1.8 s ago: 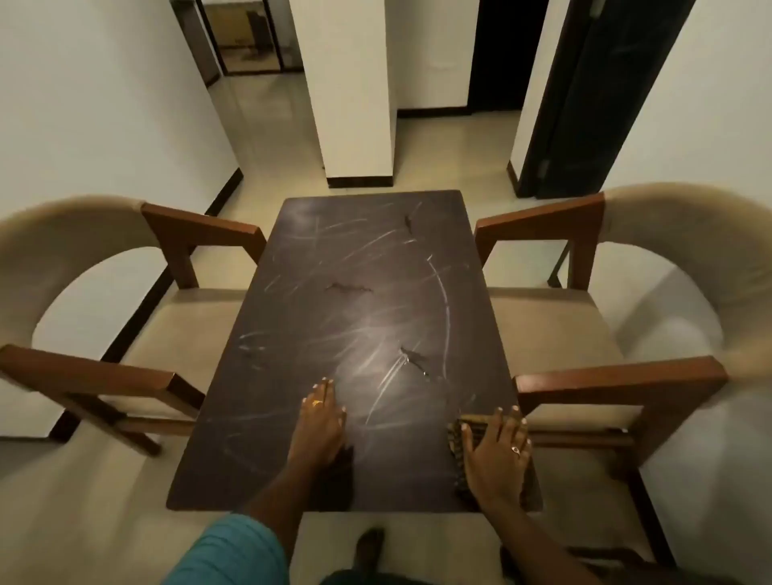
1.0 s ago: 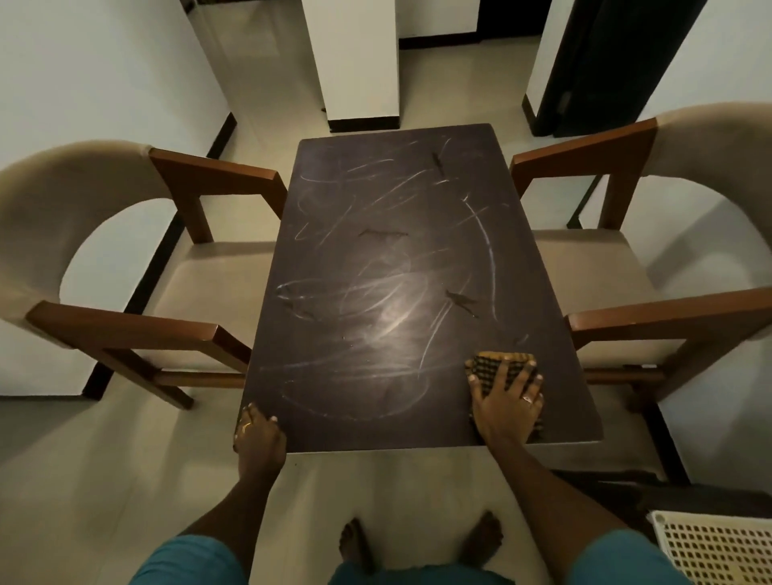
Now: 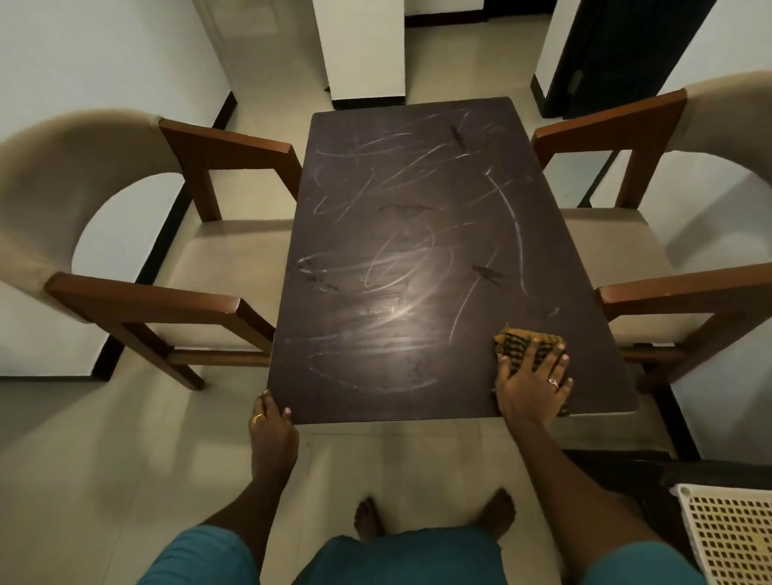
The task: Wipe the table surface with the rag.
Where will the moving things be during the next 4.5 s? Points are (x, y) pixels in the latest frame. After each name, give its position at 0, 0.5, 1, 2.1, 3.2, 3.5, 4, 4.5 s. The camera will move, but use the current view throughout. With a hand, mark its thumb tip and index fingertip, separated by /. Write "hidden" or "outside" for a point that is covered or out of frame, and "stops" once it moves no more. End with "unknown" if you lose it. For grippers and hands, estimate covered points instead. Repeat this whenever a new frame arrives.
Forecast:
yellow and black checkered rag: (530, 364) (345, 377) (423, 353) (304, 333) (327, 332) (296, 393) (351, 388) (310, 313)
left hand: (284, 410)/(268, 394) (282, 412)/(263, 393) (255, 418)/(267, 396) (259, 412)/(267, 405) (263, 395)/(275, 400) (244, 397)/(267, 403) (268, 351)/(280, 360) (265, 328)/(276, 327)
right hand: (505, 362)/(536, 345) (320, 388)/(343, 352) (403, 351)/(425, 326) (288, 344)/(281, 319) (304, 348)/(306, 320) (278, 443)/(274, 409) (341, 426)/(334, 397) (293, 337)/(291, 317)

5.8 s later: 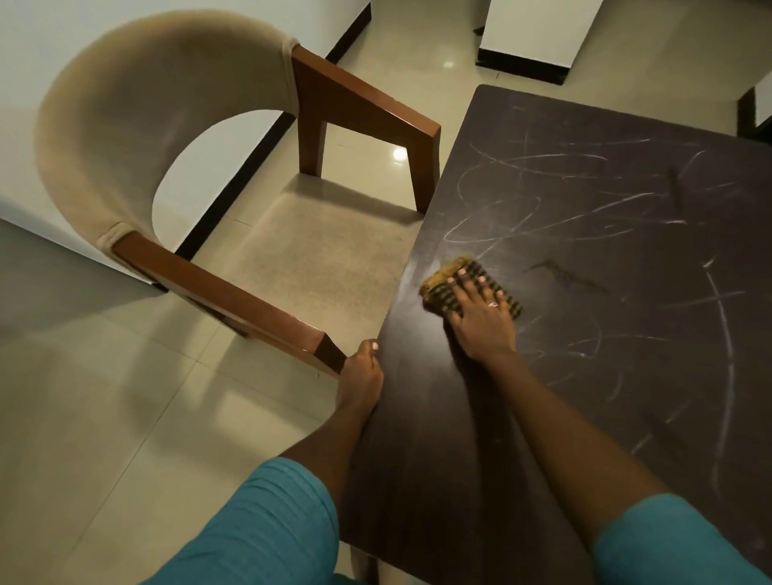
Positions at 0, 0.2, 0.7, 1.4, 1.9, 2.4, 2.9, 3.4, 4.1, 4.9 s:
yellow and black checkered rag: (469, 296) (500, 265) (415, 289) (522, 229) (415, 269) (570, 274) (428, 296) (598, 350) (471, 356) (417, 385)
left hand: (376, 347)/(382, 349) (375, 346)/(381, 348) (372, 347)/(374, 348) (376, 347)/(373, 345) (372, 350)/(372, 346) (374, 349)/(374, 346) (371, 349)/(372, 343) (370, 354)/(374, 347) (378, 342)/(382, 352) (363, 371)/(370, 358)
right hand: (448, 308)/(453, 276) (477, 272)/(490, 244) (393, 307)/(389, 278) (503, 230)/(519, 208) (392, 281)/(393, 253) (548, 279)/(568, 257) (403, 312)/(411, 281) (570, 348)/(600, 330) (444, 390)/(456, 370) (389, 398)/(404, 370)

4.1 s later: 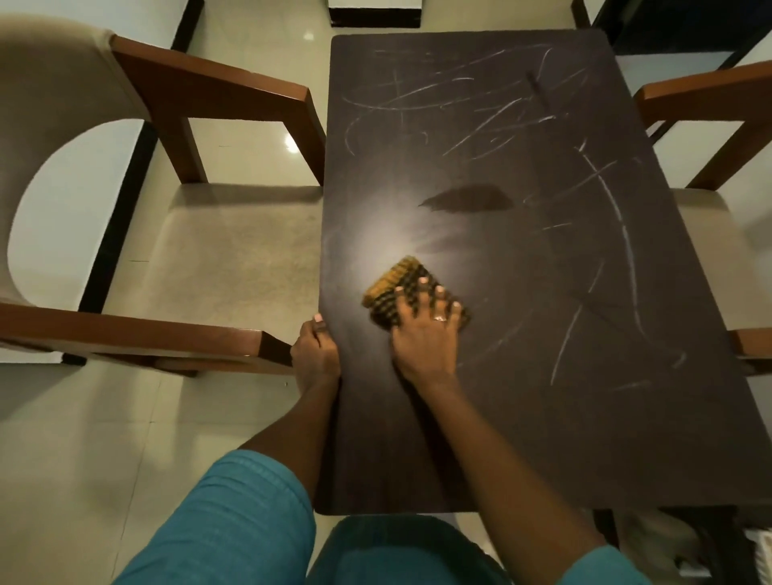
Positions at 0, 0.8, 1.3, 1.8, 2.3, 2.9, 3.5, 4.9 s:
yellow and black checkered rag: (413, 299) (372, 344) (528, 348) (395, 376) (641, 366) (629, 350) (601, 316) (609, 246)
left hand: (319, 318)/(328, 328) (313, 352)/(318, 338) (320, 355)/(329, 352) (340, 384)/(325, 356) (474, 363)/(463, 333) (513, 366)/(499, 335) (496, 349)/(475, 322) (477, 328)/(456, 304)
right hand: (399, 340)/(404, 318) (349, 368)/(354, 336) (500, 368)/(519, 348) (371, 433)/(380, 397) (618, 389)/(634, 364) (591, 381)/(609, 357) (581, 337)/(584, 311) (597, 260)/(598, 239)

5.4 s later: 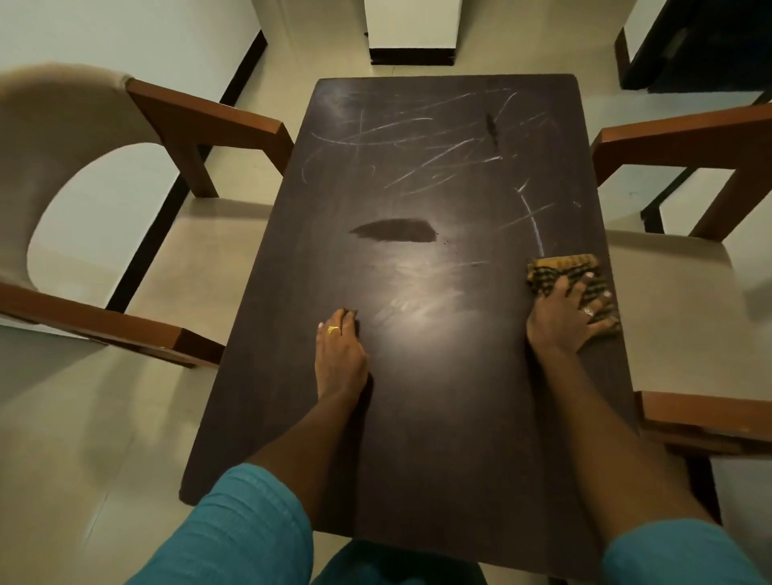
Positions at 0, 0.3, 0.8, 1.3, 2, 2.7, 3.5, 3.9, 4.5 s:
yellow and black checkered rag: (572, 292) (400, 306) (545, 270) (465, 271) (547, 236) (505, 223) (503, 199) (575, 206) (354, 226)
left hand: (349, 331)/(347, 309) (343, 324)/(342, 302) (377, 304)/(381, 284) (371, 315)/(380, 290) (389, 316)/(391, 294) (391, 300)/(383, 275) (394, 283)/(379, 262) (411, 285)/(395, 265) (342, 275)/(323, 260)
right hand: (541, 298)/(560, 283) (378, 324)/(386, 297) (522, 282)/(541, 268) (446, 283)/(460, 263) (533, 247)/(541, 230) (488, 231)/(495, 214) (492, 210)/(497, 194) (555, 210)/(565, 196) (343, 244)/(338, 228)

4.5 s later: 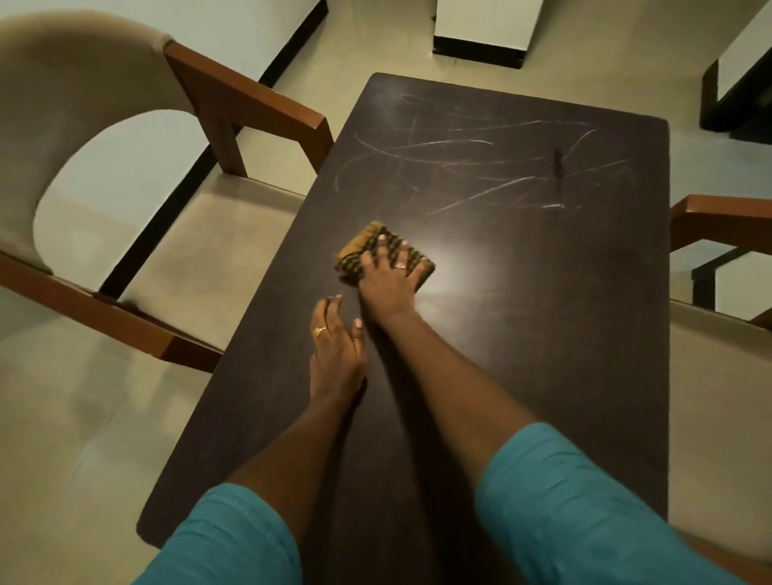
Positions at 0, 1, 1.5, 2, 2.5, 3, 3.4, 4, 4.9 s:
yellow and black checkered rag: (382, 257) (363, 257) (353, 206) (470, 225) (330, 212) (464, 199) (350, 176) (383, 133) (356, 128)
left hand: (358, 319)/(340, 296) (259, 289)/(248, 276) (279, 271)/(272, 256) (307, 269)/(301, 250) (302, 265)/(287, 244) (318, 250)/(314, 233) (342, 226)/(332, 201) (342, 222)/(335, 204) (352, 197)/(346, 178)
right hand: (366, 276)/(364, 255) (337, 261)/(353, 245) (346, 221)/(345, 205) (450, 236)/(464, 220) (321, 229)/(320, 213) (446, 203)/(459, 192) (337, 190)/(342, 170) (365, 153)/(377, 136) (356, 140)/(360, 124)

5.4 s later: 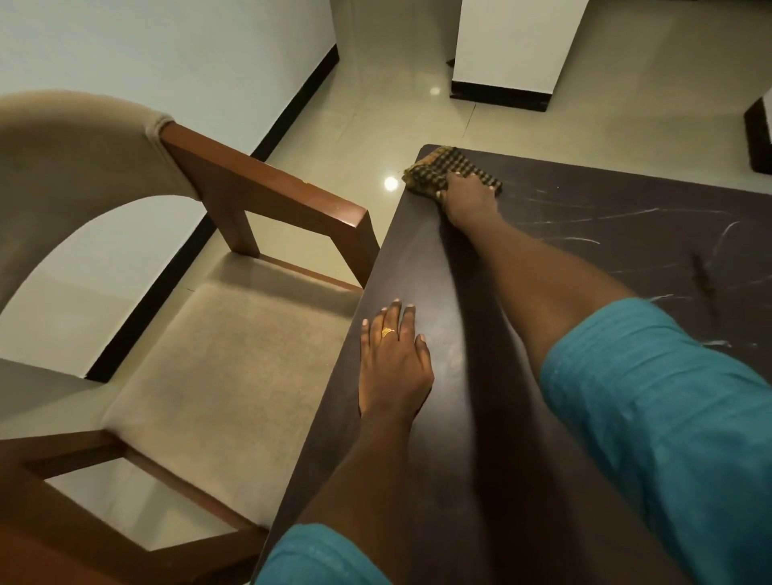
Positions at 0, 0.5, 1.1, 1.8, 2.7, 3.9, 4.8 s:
yellow and black checkered rag: (448, 176) (559, 173) (454, 188) (490, 201) (592, 259) (710, 372) outside
left hand: (422, 332)/(408, 298) (425, 330)/(409, 294) (427, 330)/(410, 295) (431, 329)/(407, 295) (435, 344)/(429, 326) (561, 423)/(542, 382) (674, 425)/(643, 380)
right hand: (449, 185)/(453, 182) (545, 178)/(557, 164) (456, 209)/(459, 188) (474, 229)/(485, 208) (570, 285)/(587, 265) (704, 427)/(691, 401) outside

